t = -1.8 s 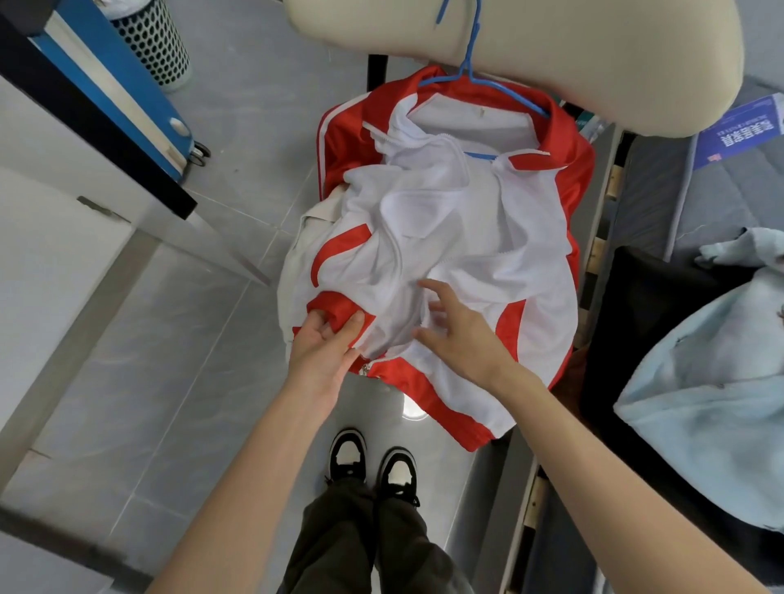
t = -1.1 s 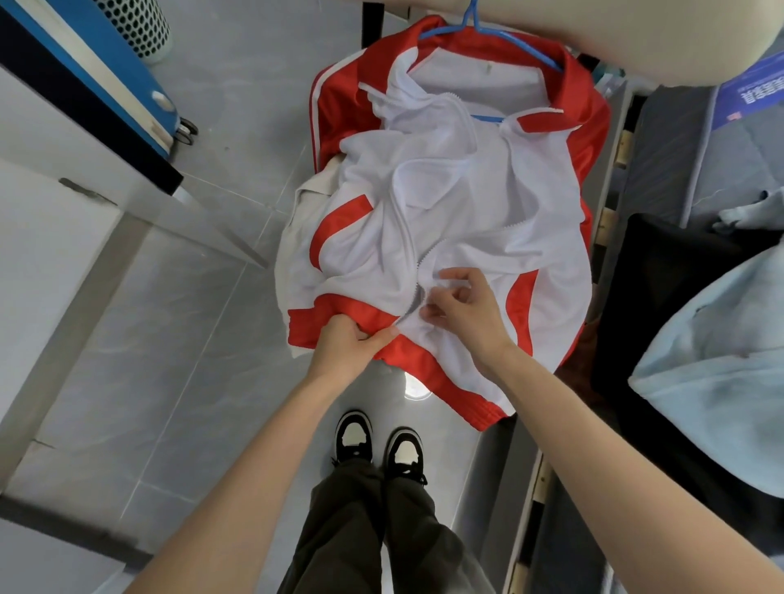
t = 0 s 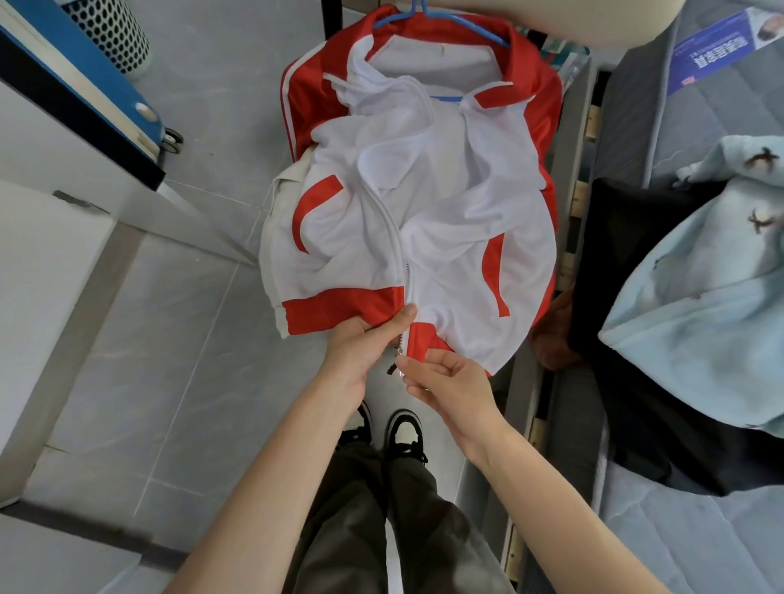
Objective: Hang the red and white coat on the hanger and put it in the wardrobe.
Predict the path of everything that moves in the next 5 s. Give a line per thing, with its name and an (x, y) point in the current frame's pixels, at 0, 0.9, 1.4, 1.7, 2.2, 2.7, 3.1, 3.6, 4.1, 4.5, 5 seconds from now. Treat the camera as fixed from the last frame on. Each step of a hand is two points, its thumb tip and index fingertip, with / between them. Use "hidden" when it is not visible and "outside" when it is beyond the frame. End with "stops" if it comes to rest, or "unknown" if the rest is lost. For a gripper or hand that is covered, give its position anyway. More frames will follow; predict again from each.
red and white jacket: (416, 196) (414, 193) (414, 193) (414, 193) (414, 195) (409, 197) (404, 197) (404, 201) (398, 198) (398, 195) (389, 177)
left hand: (417, 307)/(405, 325) (399, 313)/(393, 333) (399, 312)/(398, 328) (398, 315)/(394, 336) (398, 323)/(373, 362) (383, 335)/(379, 354) (382, 341)/(382, 353) (373, 364)/(366, 377) (399, 343)/(358, 340) (381, 312)/(375, 326) (422, 207)/(390, 220)
right hand: (397, 359)/(403, 358) (408, 343)/(401, 336) (405, 344)/(398, 337) (405, 342)/(400, 335) (405, 339)/(398, 339) (388, 339)/(376, 369) (379, 356)/(376, 372) (401, 329)/(400, 337) (391, 293)/(393, 315) (404, 253)/(403, 263) (415, 175)/(413, 191)

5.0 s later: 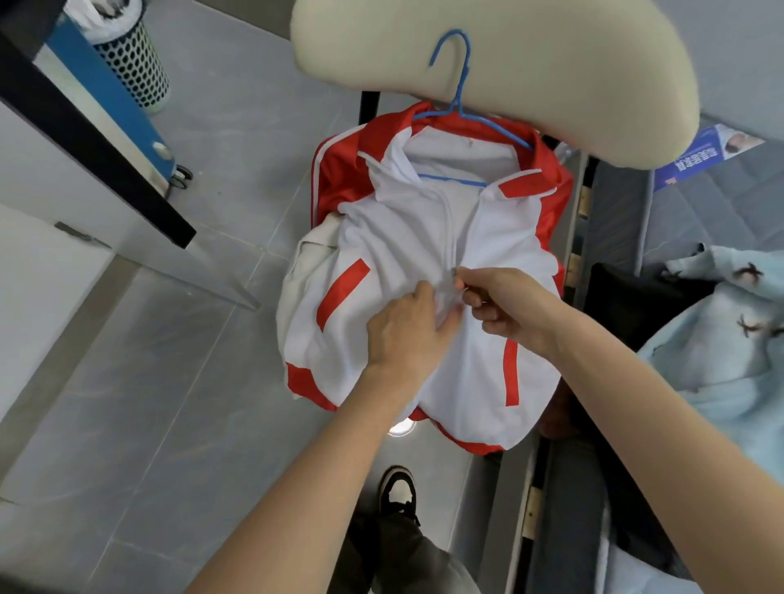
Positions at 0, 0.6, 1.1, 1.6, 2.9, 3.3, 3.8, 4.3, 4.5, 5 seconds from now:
red and white jacket: (431, 269) (445, 259) (465, 259) (454, 267) hidden hidden hidden hidden hidden hidden
blue hanger: (458, 108) (458, 108) (458, 108) (447, 122) hidden hidden hidden hidden hidden hidden
left hand: (459, 298)/(426, 306) (417, 314)/(408, 336) (475, 228)/(436, 250) (448, 233)/(439, 255) unknown
right hand: (456, 271)/(457, 288) (493, 154)/(491, 158) (486, 119)/(486, 138) (463, 127)/(458, 139) unknown

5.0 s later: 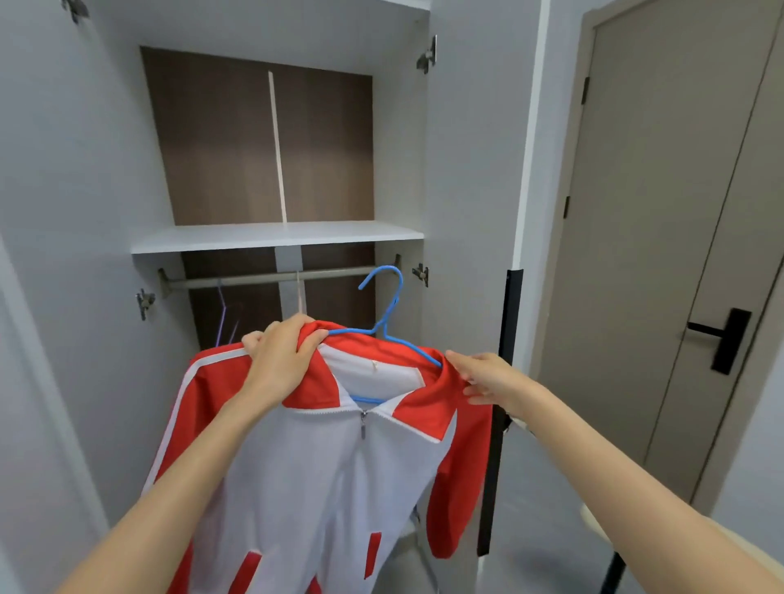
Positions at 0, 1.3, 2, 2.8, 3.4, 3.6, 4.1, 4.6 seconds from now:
red and white jacket: (331, 465) (394, 418) (391, 379) (363, 358) (373, 366) (372, 364) (363, 357) (363, 357)
blue hanger: (382, 328) (397, 307) (377, 294) (366, 279) (366, 289) stops
pale pink hanger: (301, 296) (301, 296) (301, 296) (301, 296) (286, 311) (287, 309) (302, 313) (302, 313)
left hand: (317, 322)/(318, 324) (333, 309)/(336, 314) (329, 295)/(330, 286) (320, 286)/(320, 268) (319, 291)/(320, 273) (321, 288)/(322, 273) (348, 291)/(349, 278) (381, 340)/(381, 328)
right hand: (444, 349)/(447, 368) (392, 307)/(399, 322) (375, 295)/(374, 303) (363, 281)/(362, 286) (364, 291)/(365, 295) (366, 288)/(365, 291) (387, 296)/(384, 297) (424, 344)/(420, 345)

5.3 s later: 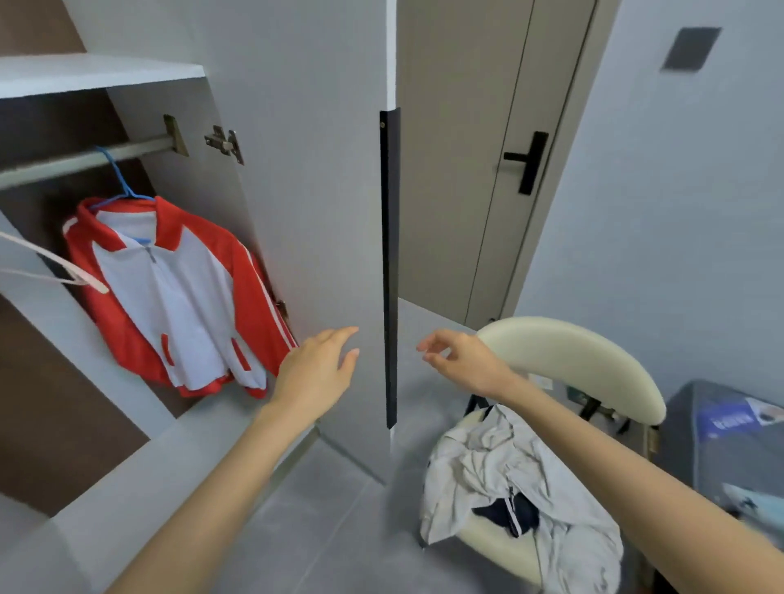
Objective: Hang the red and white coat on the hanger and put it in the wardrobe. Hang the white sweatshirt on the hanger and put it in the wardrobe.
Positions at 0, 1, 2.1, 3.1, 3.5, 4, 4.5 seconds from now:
white sweatshirt with red stripes: (514, 478) (514, 478) (526, 459) (517, 463) (569, 440) (553, 390) (462, 364)
left hand: (354, 343)/(355, 319) (534, 419)/(529, 407) (519, 457)/(507, 429) (536, 475)/(532, 447) (592, 433)/(580, 381) (552, 300)/(577, 276) (427, 218)/(431, 210)
right hand: (427, 352)/(419, 350) (605, 461)/(597, 446) (557, 403)/(555, 405) (585, 487)/(592, 498) (611, 376)/(605, 379) (600, 292)/(589, 283) (515, 294)/(516, 305)

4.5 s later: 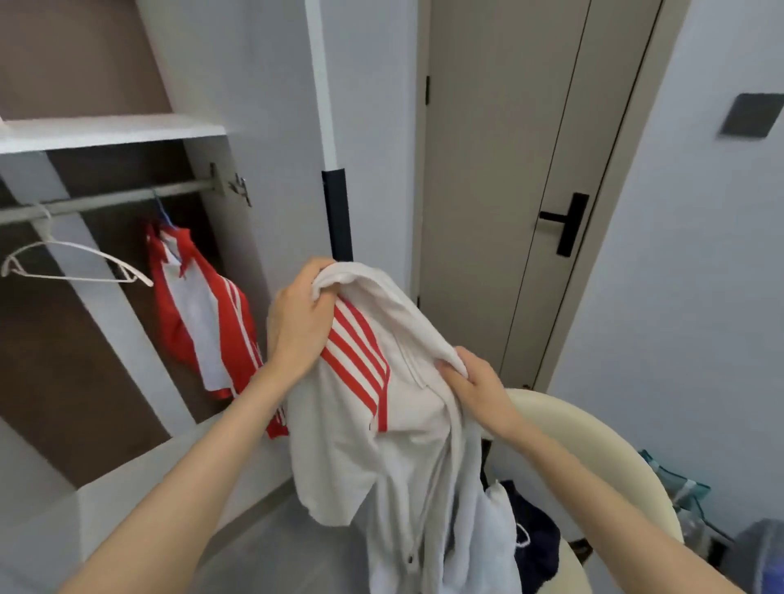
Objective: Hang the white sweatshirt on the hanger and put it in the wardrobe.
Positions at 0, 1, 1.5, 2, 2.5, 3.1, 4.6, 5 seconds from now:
white sweatshirt with red stripes: (392, 429) (253, 445) (215, 435) (166, 540) (132, 536) (175, 436) (208, 438) (203, 430)
left hand: (329, 273)/(341, 266) (160, 303)/(166, 312) (66, 334)/(49, 357) (95, 329)/(99, 324) (29, 321)/(29, 307) outside (34, 328)/(43, 339) (77, 231)/(85, 214)
right hand: (440, 363)/(443, 376) (245, 202)/(209, 208) (211, 162)/(166, 162) (179, 415)/(174, 368) (134, 381)/(135, 376) (153, 261)/(131, 268) (180, 297)/(157, 271) (117, 332)/(140, 339)

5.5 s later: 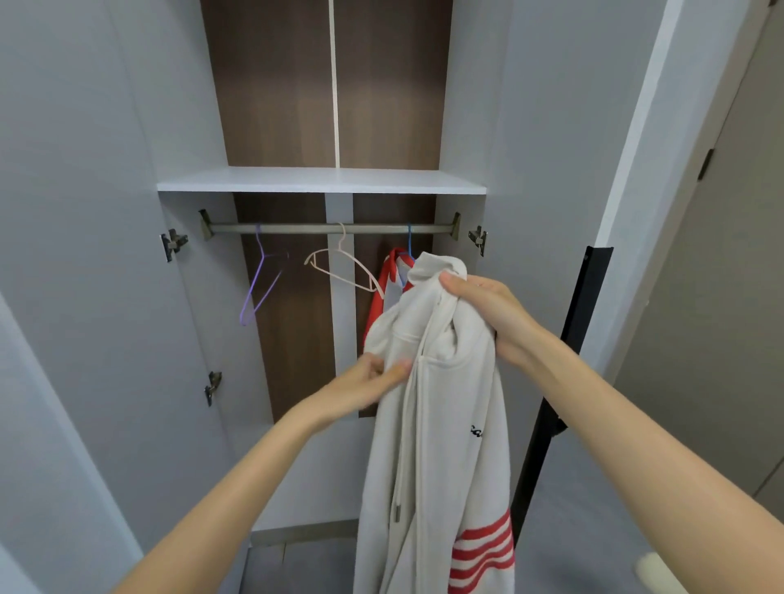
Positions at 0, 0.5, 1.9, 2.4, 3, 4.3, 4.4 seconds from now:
white sweatshirt with red stripes: (435, 441) (408, 455) (406, 488) (351, 409) (307, 335) (321, 320) (318, 330)
pale pink hanger: (343, 267) (343, 267) (343, 267) (343, 267) (331, 245) stops
left hand: (417, 358)/(400, 377) (360, 316)/(345, 317) (290, 379)/(324, 373) (299, 327)/(309, 312) (277, 275)/(277, 274) (285, 276)/(283, 278) (276, 288)/(278, 290)
right hand: (437, 278)/(431, 291) (439, 334)/(446, 329) (451, 381)/(456, 366) (397, 324)/(397, 322) (356, 271)/(351, 264) (348, 258)/(353, 268) (346, 262)/(350, 271)

